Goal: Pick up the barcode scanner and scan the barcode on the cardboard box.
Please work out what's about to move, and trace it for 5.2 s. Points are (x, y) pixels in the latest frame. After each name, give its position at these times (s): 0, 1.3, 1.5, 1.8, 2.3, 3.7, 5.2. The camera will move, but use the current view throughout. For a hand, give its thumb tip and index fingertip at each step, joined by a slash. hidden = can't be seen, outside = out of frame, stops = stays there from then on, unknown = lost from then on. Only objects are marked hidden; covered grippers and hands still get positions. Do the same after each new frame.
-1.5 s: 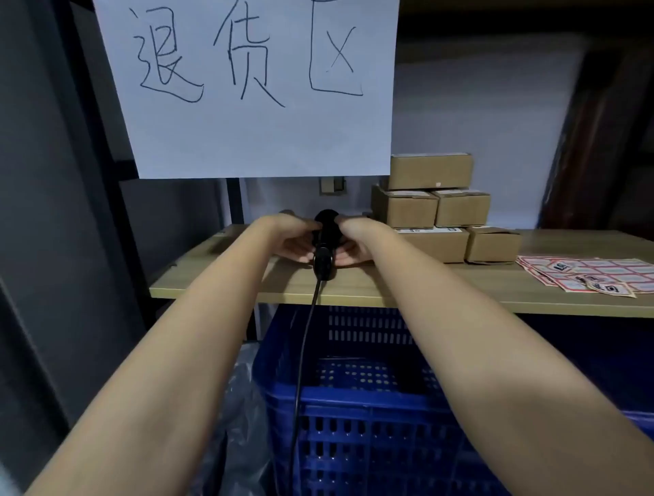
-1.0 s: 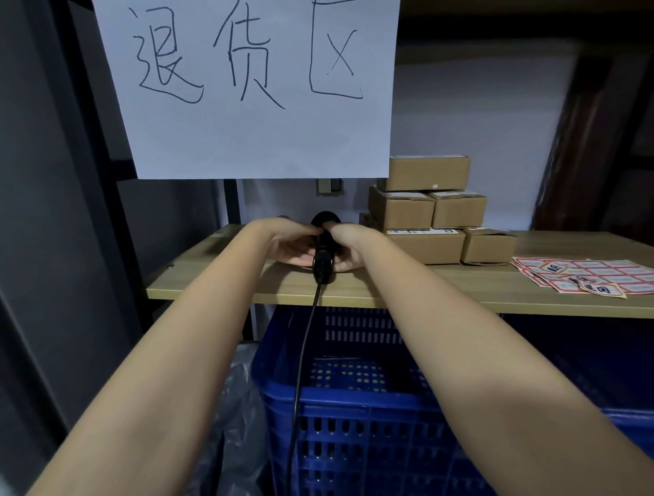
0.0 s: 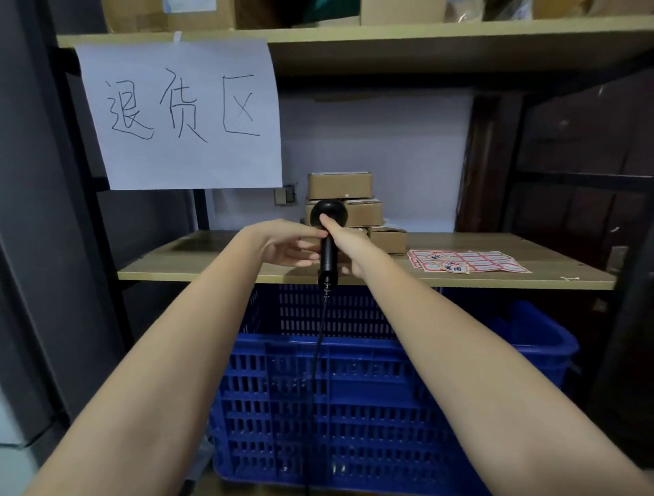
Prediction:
black barcode scanner: (328, 239) (364, 211) (367, 207) (364, 204) (372, 207) (437, 230) (435, 228)
cardboard box with shipping label: (339, 185) (339, 185) (339, 185) (339, 185) (338, 182) (348, 221) (353, 233)
left hand: (330, 236)/(326, 241) (332, 179)/(306, 164) (329, 174)/(306, 167) (329, 178)/(309, 171) (328, 179)/(321, 177) (332, 246)/(329, 184) (335, 249)/(329, 203)
right hand: (321, 215)/(327, 235) (348, 211)/(354, 216) (351, 207)/(356, 211) (348, 206)/(351, 209) (355, 208)/(357, 211) (423, 248)/(432, 249) (421, 244)/(424, 243)

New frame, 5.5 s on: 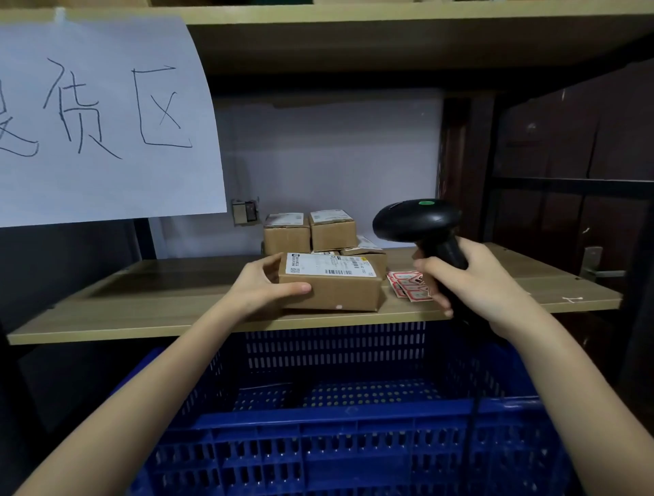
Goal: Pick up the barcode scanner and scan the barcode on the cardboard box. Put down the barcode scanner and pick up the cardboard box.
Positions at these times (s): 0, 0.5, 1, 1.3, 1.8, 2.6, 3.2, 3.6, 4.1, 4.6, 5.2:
black barcode scanner: (435, 248) (421, 258) (334, 267) (271, 275) (223, 278) (225, 272) (223, 273) (211, 272) stops
cardboard box with shipping label: (331, 281) (331, 287) (345, 287) (345, 287) (345, 287) (345, 287) (345, 287) (345, 287) (328, 286) (329, 289) (327, 291)
left hand: (312, 292)/(292, 255) (312, 294)/(301, 274) (267, 253)/(287, 266) (253, 288)/(248, 289) (208, 287)/(208, 287) (210, 267)/(215, 281) (202, 258)/(202, 278) (189, 259)/(190, 248) (314, 297)/(299, 264) (324, 288)/(302, 263) (359, 305)/(313, 269)
right hand: (414, 261)/(415, 266) (396, 271)/(403, 277) (323, 263)/(321, 272) (247, 261)/(253, 266) (188, 252)/(206, 267) (212, 269)/(205, 273) (209, 259)/(210, 274) (230, 249)/(235, 245) (360, 262)/(366, 249) (362, 282)/(368, 267) (379, 265)/(363, 264)

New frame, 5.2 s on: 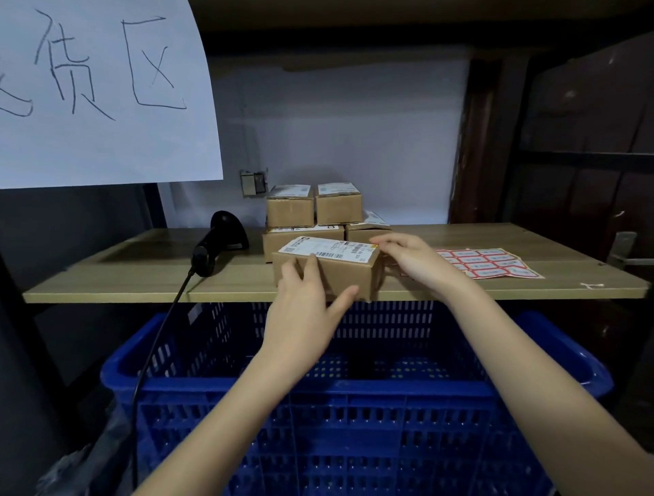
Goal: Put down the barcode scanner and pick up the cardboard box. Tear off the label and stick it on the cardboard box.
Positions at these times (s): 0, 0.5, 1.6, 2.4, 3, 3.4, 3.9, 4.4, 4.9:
cardboard box with shipping label: (327, 266) (340, 269) (335, 263) stops
red-bordered sticker label: (454, 274) (454, 274) (449, 274) (445, 247) (367, 286) (354, 294) (344, 313) (369, 291) (377, 277)
yellow label backing paper: hidden hidden hidden hidden hidden hidden hidden (332, 309) (273, 275)
left hand: (355, 281)/(311, 242) (321, 281)/(318, 245) (436, 261)/(420, 252) (429, 242)/(434, 253) (353, 291)/(370, 299) (342, 312)/(359, 293) (346, 321)/(341, 293) (315, 307)/(317, 287) (257, 275)/(255, 268)
right hand: (382, 241)/(366, 240) (365, 266)/(368, 255) (458, 275)/(470, 281) (457, 241)/(466, 239) (360, 296)/(358, 286) (350, 305)/(349, 296) (343, 318)/(336, 312) (379, 279)/(375, 278) (392, 271)/(384, 273)

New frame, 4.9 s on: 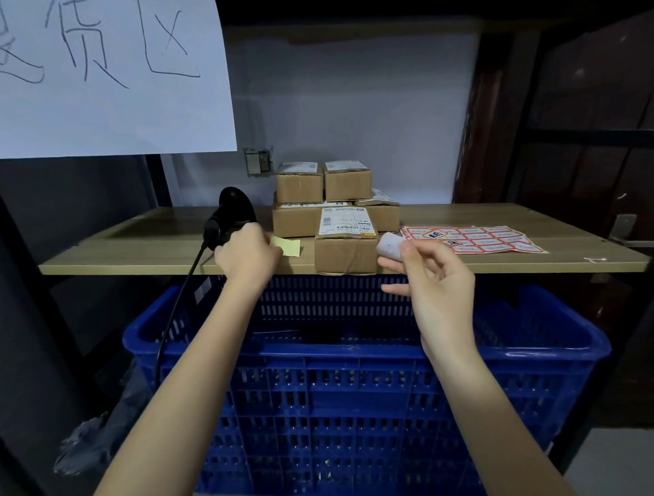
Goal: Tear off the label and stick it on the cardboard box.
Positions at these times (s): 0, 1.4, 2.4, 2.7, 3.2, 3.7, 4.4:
red-bordered sticker label: (391, 245) (348, 255) (349, 250) (348, 250) (347, 251) (345, 250) (350, 255)
left hand: (269, 248)/(266, 243) (339, 240)/(329, 247) (337, 259)/(320, 269) (335, 248)/(308, 243) (339, 244)/(333, 230) (341, 250)/(332, 226) (324, 231)/(341, 232)
right hand: (406, 240)/(398, 242) (359, 250)/(362, 256) (361, 247)/(368, 249) (357, 246)/(368, 233) (354, 247)/(359, 232) (354, 250)/(357, 229) (383, 230)/(361, 234)

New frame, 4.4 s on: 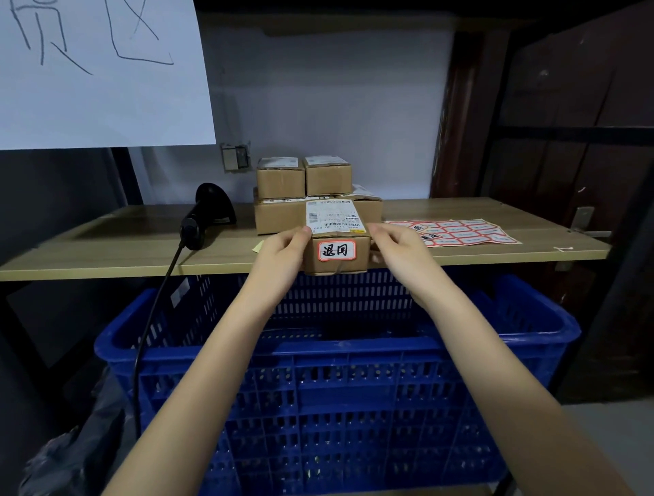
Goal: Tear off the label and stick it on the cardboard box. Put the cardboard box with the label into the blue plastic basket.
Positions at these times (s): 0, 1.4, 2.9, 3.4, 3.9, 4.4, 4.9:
cardboard box with shipping label: (335, 237) (487, 303) hidden hidden (436, 377) hidden hidden
red-bordered sticker label: (336, 250) (486, 307) hidden hidden hidden hidden hidden
left hand: (310, 226)/(326, 227) (466, 290)/(471, 297) unknown
right hand: (368, 224)/(346, 229) (494, 284)/(491, 301) unknown

